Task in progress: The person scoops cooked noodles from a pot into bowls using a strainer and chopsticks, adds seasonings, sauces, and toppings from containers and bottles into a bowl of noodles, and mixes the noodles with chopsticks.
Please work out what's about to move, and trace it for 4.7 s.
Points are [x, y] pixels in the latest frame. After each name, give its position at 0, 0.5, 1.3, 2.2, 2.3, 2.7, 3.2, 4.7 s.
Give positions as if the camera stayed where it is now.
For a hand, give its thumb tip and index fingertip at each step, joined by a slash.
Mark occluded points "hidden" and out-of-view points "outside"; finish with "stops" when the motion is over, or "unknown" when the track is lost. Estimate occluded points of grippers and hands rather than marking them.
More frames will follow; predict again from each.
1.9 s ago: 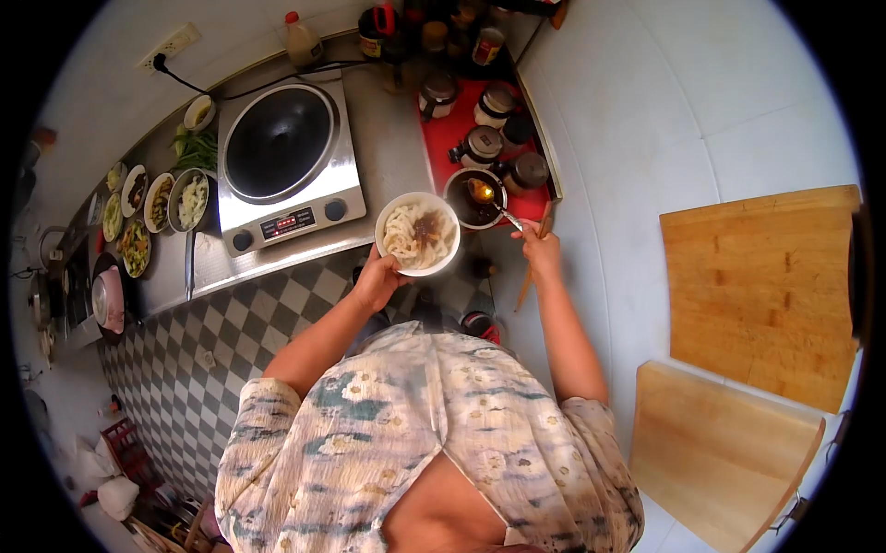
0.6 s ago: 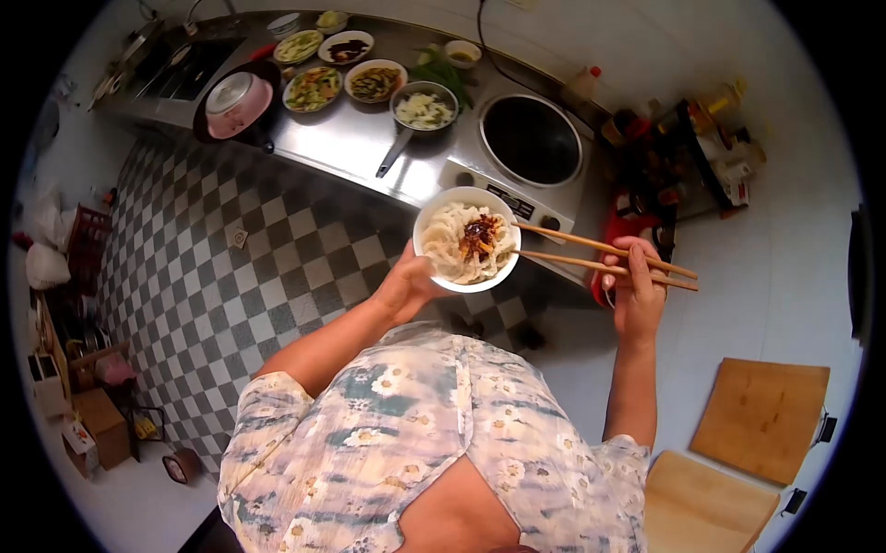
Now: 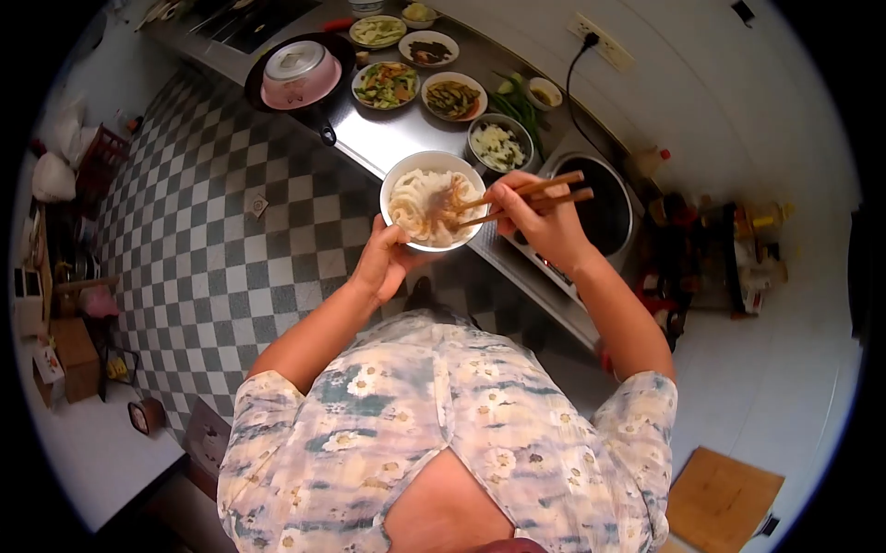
white bowl of noodles: [433, 202] [408, 138] [402, 135] [393, 126] stops
pair of wooden chopsticks: [521, 199] [449, 120] [436, 108] [420, 92] [401, 107] [434, 119] [410, 96] [413, 96]
left hand: [409, 237]/[411, 205] [396, 161]/[398, 142] [380, 148]/[386, 137] [370, 138]/[366, 121] stops
right hand: [496, 193]/[488, 201] [430, 111]/[431, 120] [423, 101]/[421, 109] [404, 86]/[404, 93] [389, 99]/[391, 102] [421, 110]/[418, 120] [396, 92]/[400, 96] [409, 86]/[408, 94]

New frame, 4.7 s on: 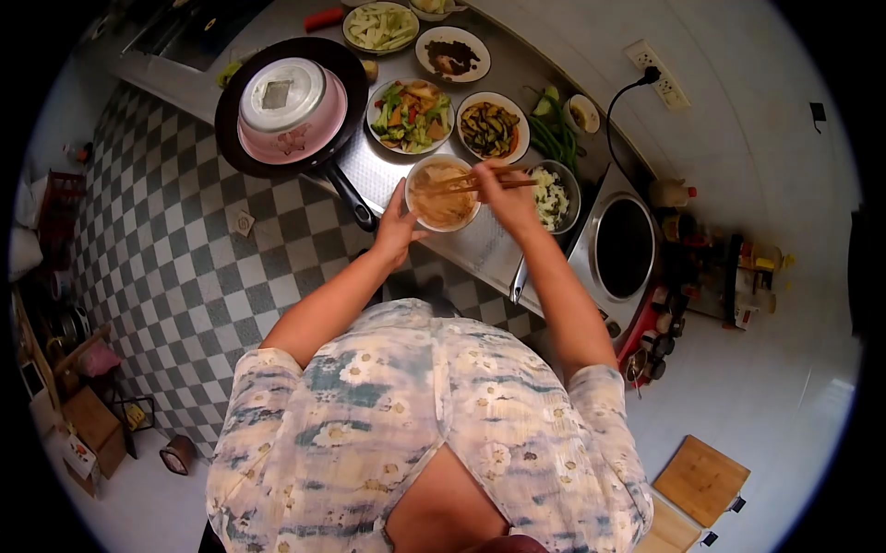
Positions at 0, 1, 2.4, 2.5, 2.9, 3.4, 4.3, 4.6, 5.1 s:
pair of wooden chopsticks: [485, 181] [488, 185] [520, 206] [507, 196] [482, 184] [500, 170] [507, 175] [493, 200] [505, 169]
left hand: [418, 208]/[404, 180] [418, 210]/[406, 179] [429, 210]/[409, 180] [432, 211]/[411, 180] [427, 214]/[411, 172] [431, 218]/[415, 187] [424, 232]/[414, 210] [435, 216]/[418, 192] [441, 217]/[421, 191]
right hand: [479, 168]/[474, 174] [480, 172]/[474, 178] [521, 188]/[508, 193] [503, 180]/[491, 185] [470, 178]/[470, 181] [492, 153]/[483, 162] [527, 157]/[509, 165] [484, 188]/[479, 193] [499, 160]/[494, 163]

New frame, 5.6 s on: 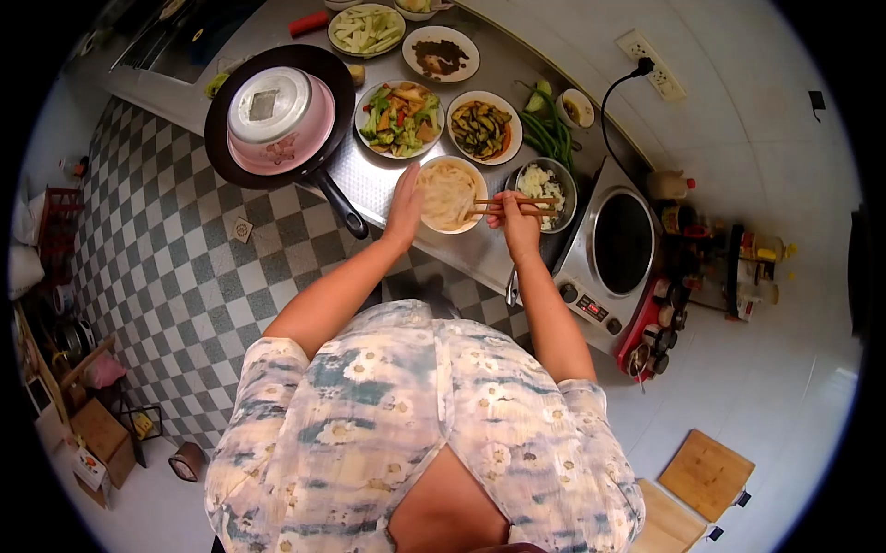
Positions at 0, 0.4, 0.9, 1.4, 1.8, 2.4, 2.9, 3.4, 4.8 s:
pair of wooden chopsticks: [512, 207] [498, 190] [514, 197] [494, 184] [518, 192] [501, 189] [502, 201] [521, 190] [517, 207]
left hand: [421, 186]/[418, 165] [423, 170]/[430, 151] [416, 180]/[428, 156] [412, 185]/[417, 157] [413, 197]/[414, 173] [416, 203]/[415, 177] [421, 205]/[412, 180] [426, 217]/[413, 195] [426, 167]/[433, 157]
right hand: [509, 192]/[498, 198] [485, 178]/[479, 183] [510, 181]/[496, 188] [485, 171]/[483, 173] [512, 179]/[502, 183] [478, 188]/[474, 185] [497, 189]/[489, 193] [513, 179]/[506, 185] [513, 190]/[500, 193]

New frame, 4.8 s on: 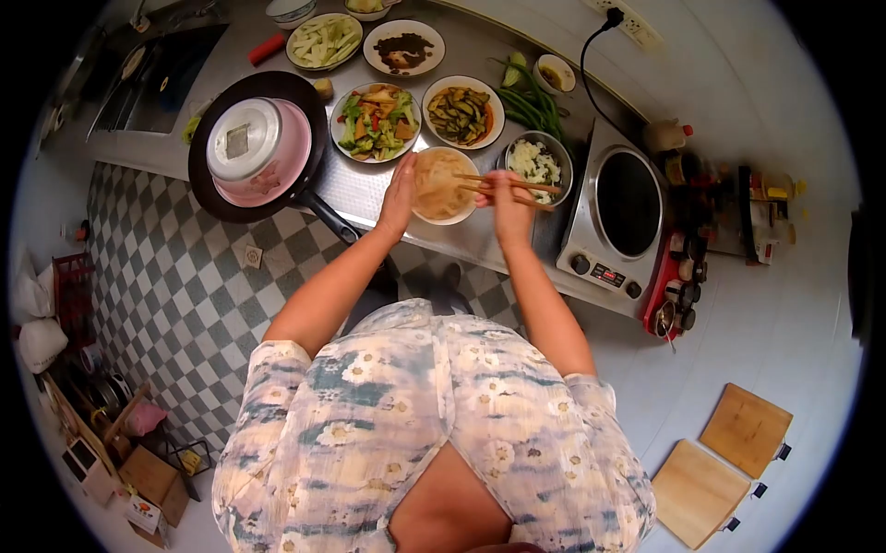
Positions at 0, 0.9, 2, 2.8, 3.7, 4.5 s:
pair of wooden chopsticks: [507, 189] [519, 196] [491, 192] [500, 197] [497, 184] [538, 214]
left hand: [407, 167]/[414, 155] [415, 194]/[416, 168] [425, 208]/[415, 176] [422, 214]/[412, 174] [390, 179]/[390, 149] [376, 63]/[373, 50]
right hand: [500, 173]/[487, 179] [516, 177]/[502, 185] [471, 181]/[465, 184] [495, 181]/[485, 185] [498, 171]/[491, 176] [562, 206]/[536, 207]

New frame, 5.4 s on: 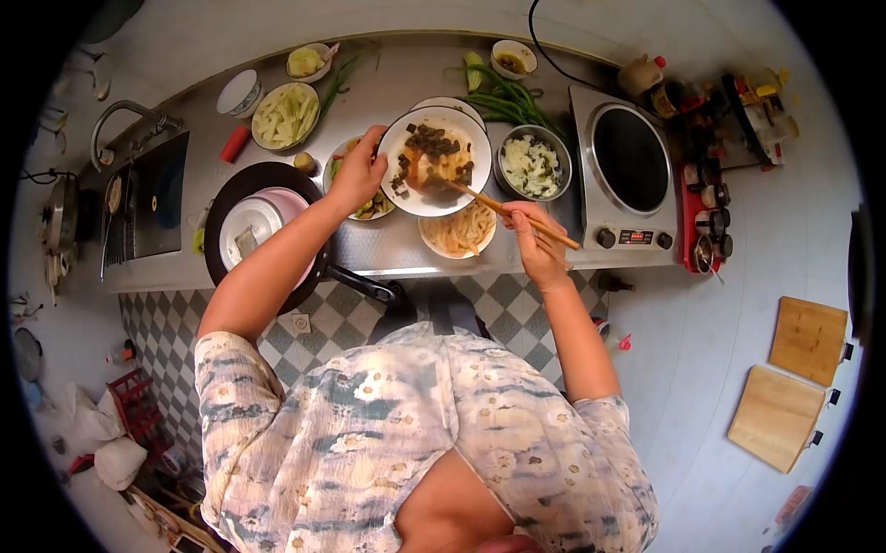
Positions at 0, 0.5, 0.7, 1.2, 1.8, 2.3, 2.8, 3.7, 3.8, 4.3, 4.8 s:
pair of wooden chopsticks: [512, 216] [525, 224] [510, 235] [516, 244] [529, 234] [530, 230] [534, 232] [492, 230] [491, 222] [511, 206] [513, 223]
white plate of dark topping: [433, 160] [447, 163] [451, 159] [448, 156] [400, 102] [377, 89] stops
left hand: [384, 155]/[388, 132] [400, 154]/[405, 130] [403, 153]/[408, 129] [403, 152]/[404, 131] [367, 130]/[362, 116] [357, 109]/[354, 98] [355, 107]/[349, 97] [396, 222]/[397, 213] [402, 223]/[403, 211] [428, 241]/[418, 231] [446, 252]/[441, 234]
right hand: [513, 211]/[509, 206] [523, 227]/[519, 218] [511, 235]/[507, 228] [517, 239]/[511, 234] [542, 222]/[526, 224] [543, 217]/[528, 220] [547, 220]/[532, 223] [493, 216]/[487, 221] [483, 213]/[480, 220] [501, 195]/[496, 203] [505, 211]/[498, 216]

